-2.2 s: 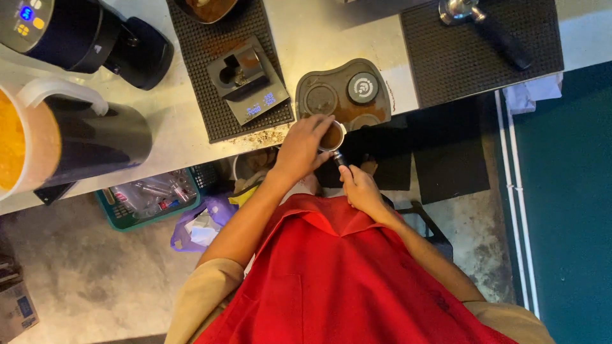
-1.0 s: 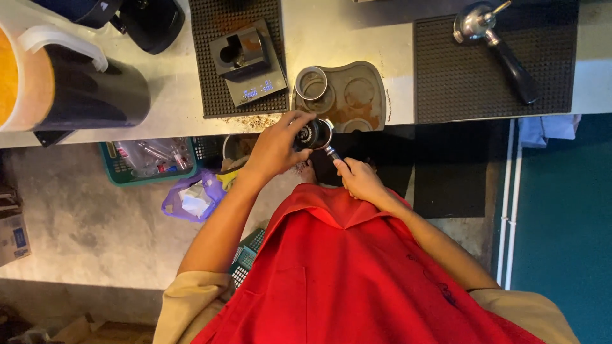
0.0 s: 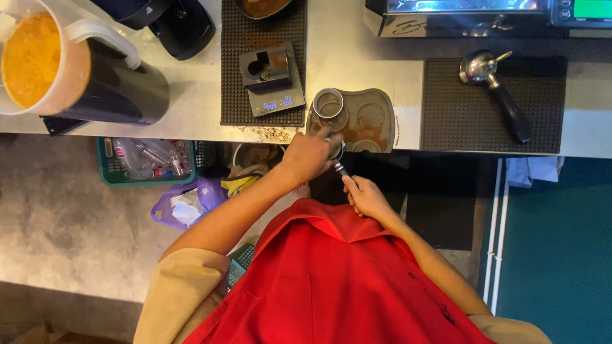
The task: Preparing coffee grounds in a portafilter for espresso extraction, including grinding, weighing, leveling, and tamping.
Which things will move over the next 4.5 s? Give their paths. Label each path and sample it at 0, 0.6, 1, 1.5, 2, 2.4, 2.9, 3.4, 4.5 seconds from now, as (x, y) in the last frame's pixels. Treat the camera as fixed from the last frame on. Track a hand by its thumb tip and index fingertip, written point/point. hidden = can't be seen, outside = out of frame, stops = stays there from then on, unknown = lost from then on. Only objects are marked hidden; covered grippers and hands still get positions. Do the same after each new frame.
black-handled portafilter with coffee grounds: (338, 166) (340, 168) (334, 162) (248, 99) (170, 35) (164, 28) (165, 30) (366, 73) outside
round black coffee distributor: (327, 145) (331, 149) (370, 123) stops
left hand: (325, 171)/(332, 148) (328, 169)/(342, 146) (375, 153)/(387, 127) (230, 126)/(209, 111) (248, 116)/(239, 93) (244, 116)/(239, 93) (242, 120)/(237, 94) (320, 119)/(327, 111) (485, 90)/(489, 84)
right hand: (346, 178)/(345, 195) (347, 178)/(347, 194) (347, 178)/(347, 190) (267, 117)/(272, 136) (171, 34)/(181, 52) (171, 34)/(179, 53) (173, 37)/(181, 55) (375, 94)/(363, 108) outside

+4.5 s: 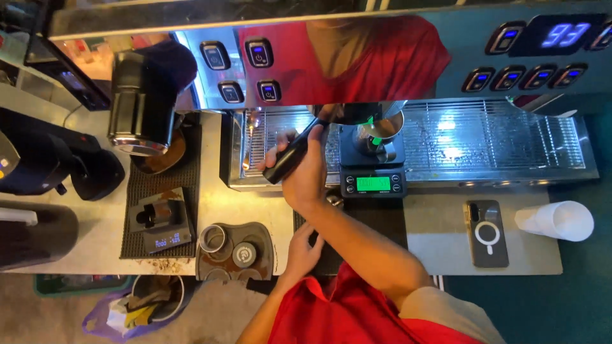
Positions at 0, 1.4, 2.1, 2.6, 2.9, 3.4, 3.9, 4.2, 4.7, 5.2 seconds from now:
black-handled portafilter with coffee grounds: (304, 143) (390, 153) (390, 153) (390, 153) (390, 153) (390, 153) hidden hidden hidden hidden
empty spouted portafilter with black handle: (334, 200) (334, 200) (334, 200) (334, 200) (334, 200) (346, 216) (258, 243) (191, 254) (154, 208) (158, 208)
metal dosing ring: (213, 239) (213, 239) (213, 239) (213, 239) (213, 239) (213, 239) (210, 238) (177, 242) (137, 208) (135, 213)
black scale with green display: (372, 164) (372, 164) (340, 162) stops
left hand: (323, 230)/(328, 223) (352, 200)/(335, 167) (319, 201)/(304, 171) (334, 234)/(328, 218) (339, 236)/(334, 222) (294, 262)/(299, 251) (214, 253)/(206, 224) (187, 258)/(178, 227) (145, 234)/(129, 200) (143, 236)/(121, 200)
right hand: (326, 128)/(292, 141) (400, 187)/(412, 153) (363, 180)/(369, 158) (509, 117)/(597, 70) (487, 204)/(492, 178) (354, 240)/(359, 223) (266, 255)/(270, 254) (195, 266)/(208, 259) (161, 217)/(164, 204) (169, 221)/(172, 212)

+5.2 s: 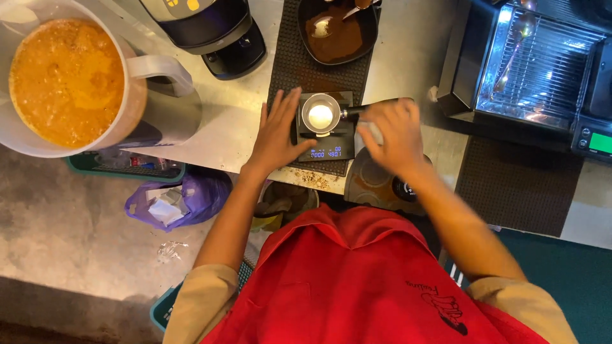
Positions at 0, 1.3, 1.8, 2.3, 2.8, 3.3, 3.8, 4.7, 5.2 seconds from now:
left hand: (316, 143)/(301, 92) (287, 159)/(284, 129) (287, 161)/(284, 130) (287, 165)/(284, 130) (287, 166)/(284, 130) (289, 166)/(287, 132) (354, 191)/(361, 195) (517, 203)/(514, 174) (507, 199)/(522, 176)
right hand: (356, 134)/(363, 123) (385, 173)/(394, 178) (385, 161)/(391, 155) (391, 157)/(392, 156) (393, 154)/(393, 155) (394, 154)/(394, 158) (453, 170)/(446, 171) (526, 187)/(540, 166) (528, 184)/(539, 166)

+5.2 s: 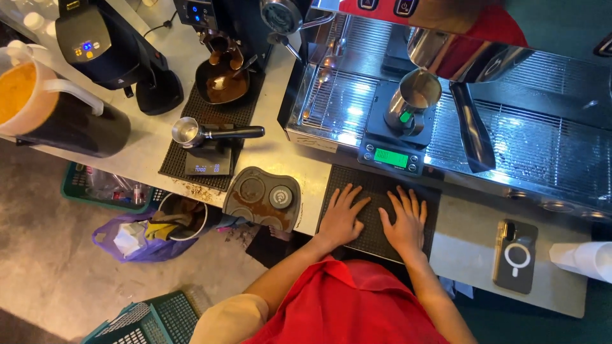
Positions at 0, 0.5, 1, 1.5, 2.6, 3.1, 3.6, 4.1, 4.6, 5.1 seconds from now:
left hand: (357, 220)/(369, 199) (361, 217)/(373, 201) (366, 209)/(371, 201) stops

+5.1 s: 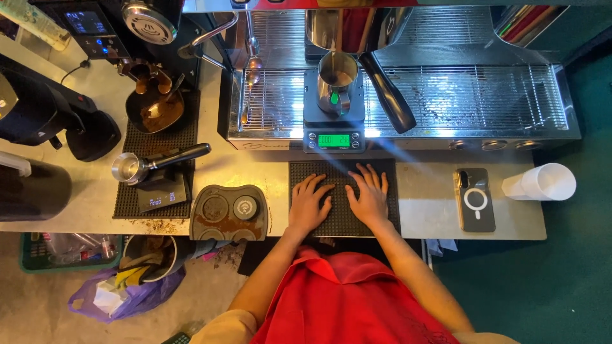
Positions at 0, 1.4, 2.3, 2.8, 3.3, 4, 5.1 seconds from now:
left hand: (329, 196)/(332, 187) (329, 197)/(332, 188) (329, 196)/(332, 186) (331, 199)/(333, 185) (342, 241)/(345, 198) stops

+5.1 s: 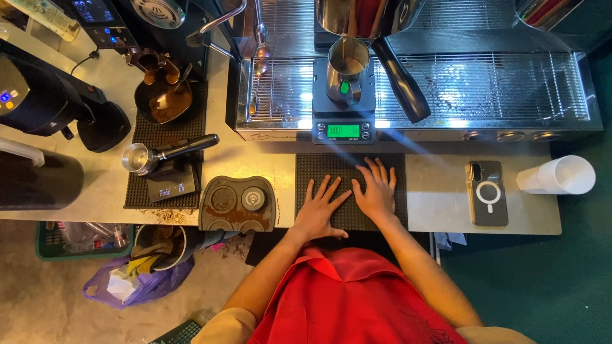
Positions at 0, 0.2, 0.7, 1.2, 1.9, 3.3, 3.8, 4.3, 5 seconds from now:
left hand: (347, 234)/(352, 190) (345, 235)/(351, 191) (345, 232)/(351, 191) (348, 234)/(351, 192) (350, 234)/(350, 192) (355, 227)/(350, 193) (349, 205)/(340, 180) (342, 195)/(335, 172) (338, 187)/(329, 166)
right hand: (354, 179)/(357, 167) (354, 180)/(358, 167) (354, 179)/(358, 167) (354, 180)/(357, 167) (354, 180)/(358, 168) (354, 179)/(358, 167) (354, 179)/(358, 167) (354, 182)/(357, 166) (392, 155)/(386, 151)

